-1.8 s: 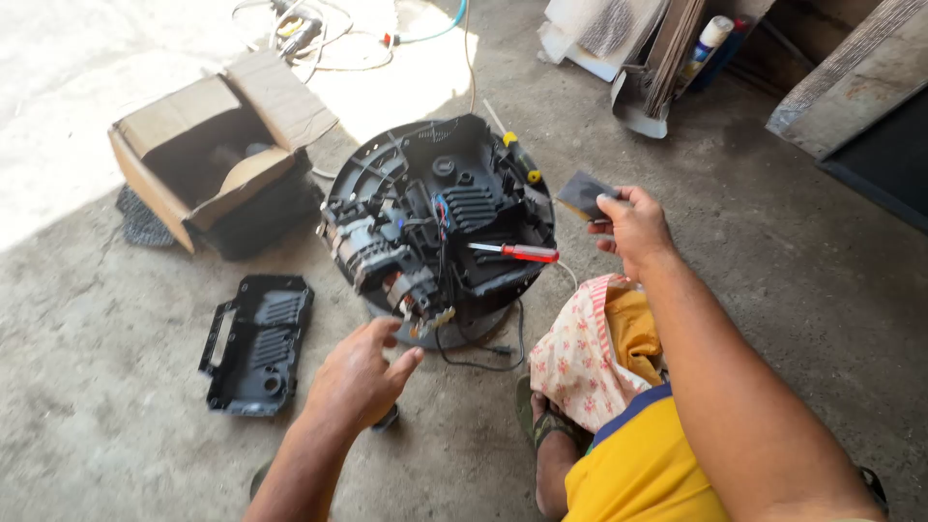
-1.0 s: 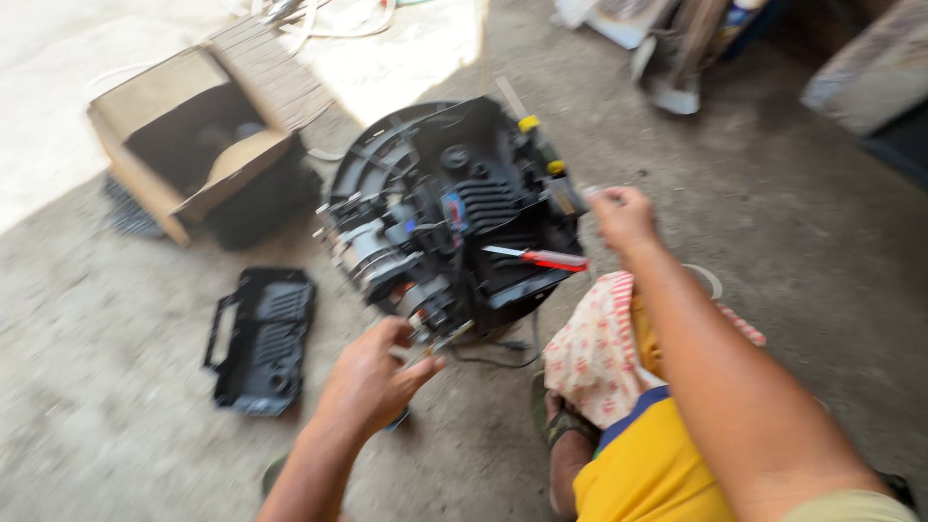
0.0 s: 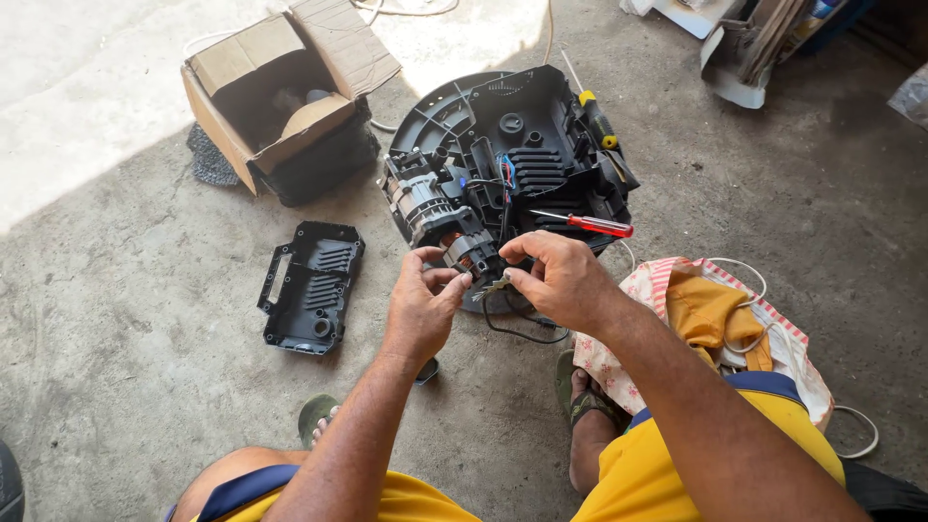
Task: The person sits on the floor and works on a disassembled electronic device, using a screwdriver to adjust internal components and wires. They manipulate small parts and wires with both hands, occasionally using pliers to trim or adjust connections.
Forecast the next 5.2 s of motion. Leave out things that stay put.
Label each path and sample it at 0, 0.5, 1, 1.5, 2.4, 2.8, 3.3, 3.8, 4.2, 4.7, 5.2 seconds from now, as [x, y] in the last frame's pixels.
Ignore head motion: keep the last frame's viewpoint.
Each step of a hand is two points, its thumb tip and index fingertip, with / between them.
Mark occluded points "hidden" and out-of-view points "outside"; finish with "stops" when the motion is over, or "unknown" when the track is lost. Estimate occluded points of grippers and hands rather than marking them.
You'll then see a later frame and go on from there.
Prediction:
left hand: [464, 278]/[441, 255] [477, 287]/[456, 254] [478, 279]/[471, 274] [473, 281]/[472, 274] [472, 287]/[474, 278] [472, 286]/[479, 279] [476, 291]/[477, 271] [472, 286]/[472, 271] [473, 292]/[472, 272] [475, 284]/[472, 271] [474, 294]/[470, 267]
right hand: [508, 275]/[505, 254] [484, 284]/[467, 259] [495, 271]/[483, 240] [499, 282]/[472, 256] [498, 297]/[475, 269] [501, 283]/[491, 255] [493, 273]/[484, 263] [497, 263]/[488, 259] [498, 263]/[487, 257] [495, 263]/[481, 252] [485, 271]/[477, 259]

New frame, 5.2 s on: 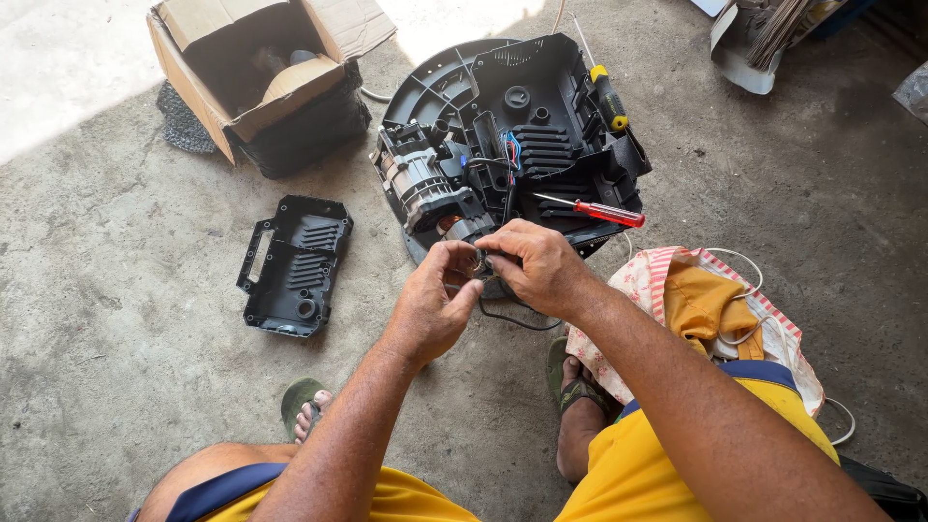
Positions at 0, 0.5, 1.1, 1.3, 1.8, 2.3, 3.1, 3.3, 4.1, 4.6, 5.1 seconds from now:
left hand: [477, 284]/[473, 256] [474, 272]/[475, 262] [475, 274]/[475, 260] [476, 275]/[474, 260] [482, 276]/[478, 263] [480, 272]/[473, 263] [468, 266]/[464, 257] stops
right hand: [490, 261]/[481, 247] [495, 272]/[496, 261] [496, 259]/[488, 248] [494, 252]/[487, 252] [491, 255]/[483, 253] [503, 246]/[490, 235] [497, 257]/[486, 250] [497, 263]/[486, 252] [500, 262]/[490, 244] [487, 260]/[484, 250] [489, 258]/[483, 246]

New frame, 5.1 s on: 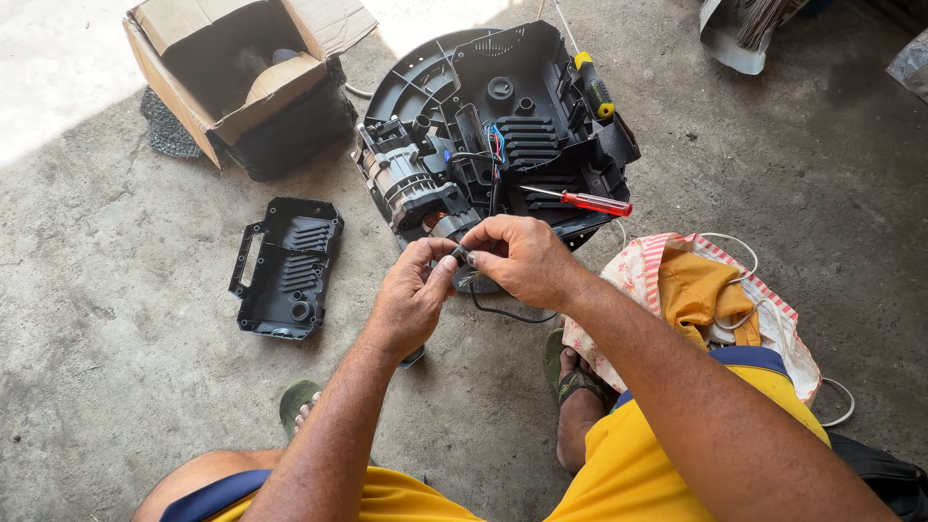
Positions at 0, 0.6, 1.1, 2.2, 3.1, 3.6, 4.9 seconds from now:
folded dark gray sandpaper: [624, 141] [624, 141] [663, 107] [447, 256] [427, 259] stops
left hand: [452, 258]/[460, 252] [440, 260]/[450, 254] [443, 254]/[449, 254] [447, 257]/[447, 252] [433, 250]/[442, 252] stops
right hand: [472, 256]/[466, 244] [645, 126]/[644, 128] [663, 111]/[694, 95] [465, 260]/[460, 227] [444, 258]/[430, 233] stops

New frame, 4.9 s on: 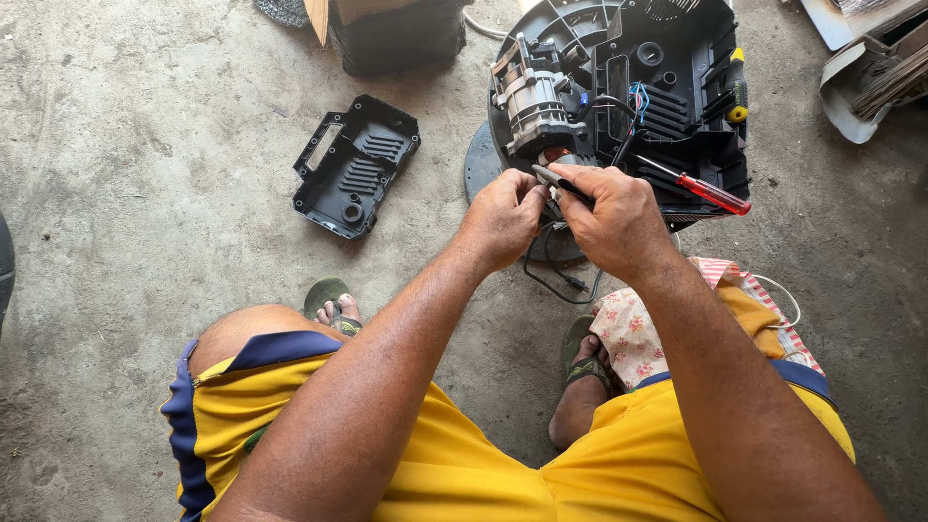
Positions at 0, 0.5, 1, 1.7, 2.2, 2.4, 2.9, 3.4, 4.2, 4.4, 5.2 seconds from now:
folded dark gray sandpaper: [561, 183] [559, 184] [613, 150] [580, 178] [567, 185] [566, 187] [566, 187] [566, 187] [564, 187] [562, 186] [635, 161]
right hand: [562, 193]/[552, 166] [562, 194]/[554, 167] [611, 160]/[608, 131] [574, 194]/[570, 160] [566, 194]/[556, 169] [566, 196]/[554, 173] [565, 196]/[554, 173] [565, 195]/[555, 172] [561, 196]/[554, 170] [562, 196]/[555, 171] [626, 171]/[625, 141]

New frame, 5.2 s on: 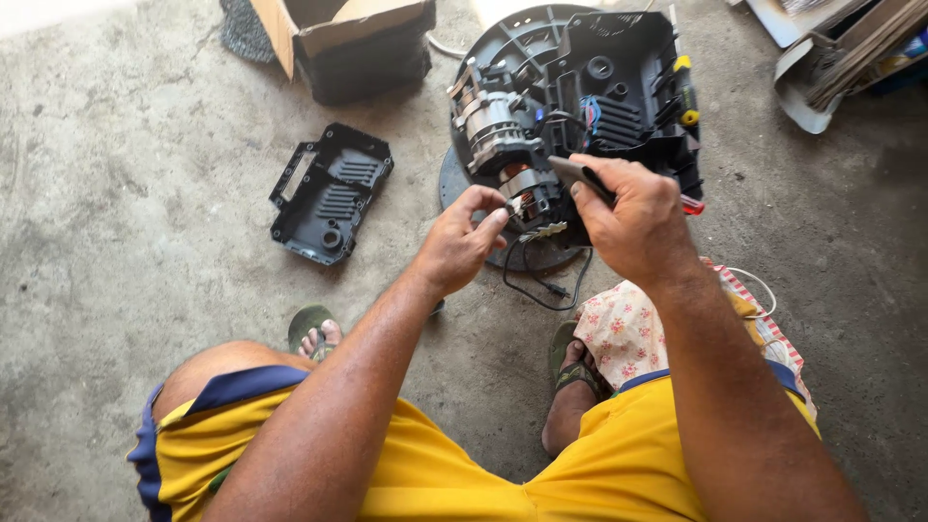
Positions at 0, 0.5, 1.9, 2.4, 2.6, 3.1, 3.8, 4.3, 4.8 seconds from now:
folded dark gray sandpaper: [580, 177] [556, 201] [524, 207] [741, 107] [798, 126] [702, 151] [706, 144] stops
small wired carbon brush holder: [512, 210] [512, 211] [510, 209] [514, 216] [507, 218] [518, 216] [515, 207] [517, 217] [528, 234]
left hand: [504, 213]/[506, 208] [503, 212]/[508, 209] [504, 212]/[506, 214] [504, 225]/[511, 213] [500, 225]/[502, 212] [511, 229]/[518, 217] [505, 211]/[517, 212] [511, 223]/[516, 218] [520, 241]/[524, 227]
right hand: [576, 185]/[572, 156] [555, 211]/[548, 184] [522, 213]/[517, 193] [733, 117]/[732, 100] [799, 128]/[835, 116] [711, 157]/[716, 158] [616, 157]/[614, 140] [529, 236]/[520, 195] [555, 251]/[560, 243]

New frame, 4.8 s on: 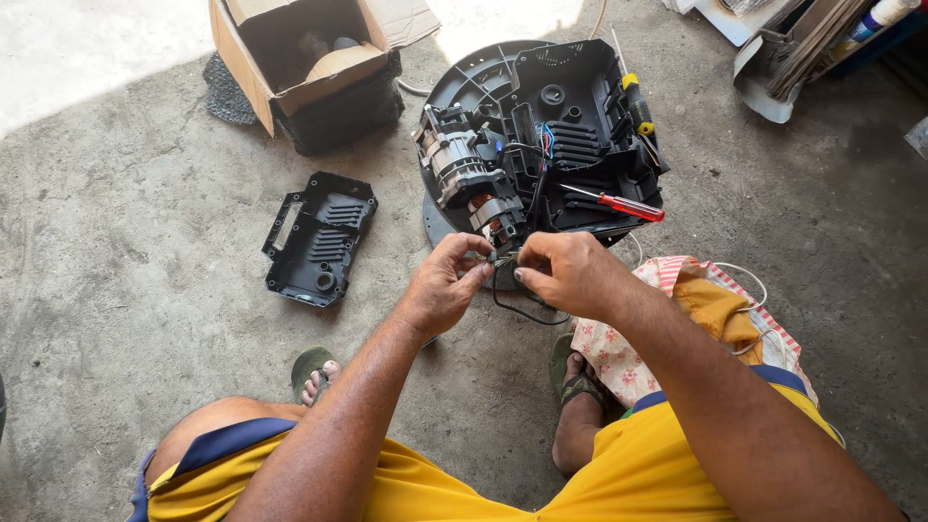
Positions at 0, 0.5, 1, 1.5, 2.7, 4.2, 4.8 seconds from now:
small wired carbon brush holder: [496, 261] [502, 254] [503, 245] [507, 245] [497, 238] [485, 233] [496, 232]
left hand: [489, 269]/[491, 254] [494, 263]/[498, 253] [497, 252]/[496, 250] [502, 251]/[493, 250] [492, 245]/[489, 234] [481, 241]/[481, 215] [485, 240]/[482, 237]
right hand: [522, 275]/[527, 265] [513, 241]/[509, 252] [514, 253]/[506, 234] [519, 249]/[517, 243] [517, 242]/[508, 229] [522, 241]/[520, 232] [506, 233]/[511, 228]

